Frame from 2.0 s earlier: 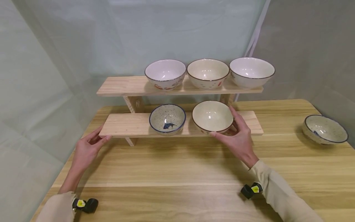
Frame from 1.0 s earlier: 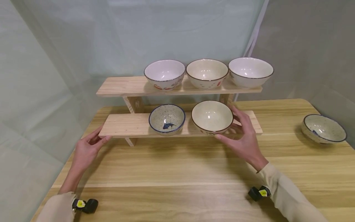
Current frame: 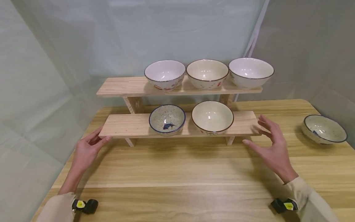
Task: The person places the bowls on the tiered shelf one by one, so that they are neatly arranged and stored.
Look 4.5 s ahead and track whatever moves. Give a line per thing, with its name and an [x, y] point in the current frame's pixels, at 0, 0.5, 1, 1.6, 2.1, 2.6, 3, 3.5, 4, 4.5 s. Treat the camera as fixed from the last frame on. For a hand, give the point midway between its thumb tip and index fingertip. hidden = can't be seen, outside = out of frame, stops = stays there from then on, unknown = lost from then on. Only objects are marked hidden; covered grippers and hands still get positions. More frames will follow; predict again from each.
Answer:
right hand: [248, 129] [263, 131] [276, 132] [291, 133] [306, 132] [316, 132] [322, 133] [330, 132] [333, 131] [334, 130]

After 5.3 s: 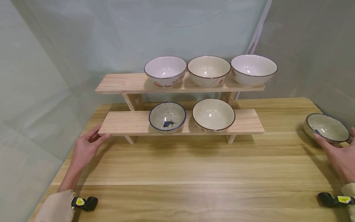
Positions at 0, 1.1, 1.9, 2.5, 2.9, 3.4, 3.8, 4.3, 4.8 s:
right hand: [332, 131] [330, 132] [324, 132] [325, 131] [328, 131] [330, 132] [330, 131] [329, 129] [325, 127]

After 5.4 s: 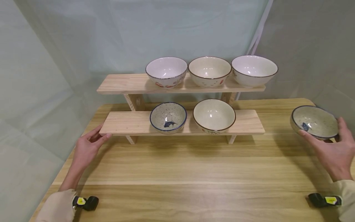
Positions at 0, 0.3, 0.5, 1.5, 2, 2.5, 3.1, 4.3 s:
speckled blue-rimmed bowl with fish motif: [314, 123] [310, 122] [308, 122] [292, 121] [282, 120] [273, 119] [265, 119] [257, 118]
right hand: [317, 125] [313, 124] [311, 124] [292, 124] [283, 123] [275, 122] [267, 122] [259, 120]

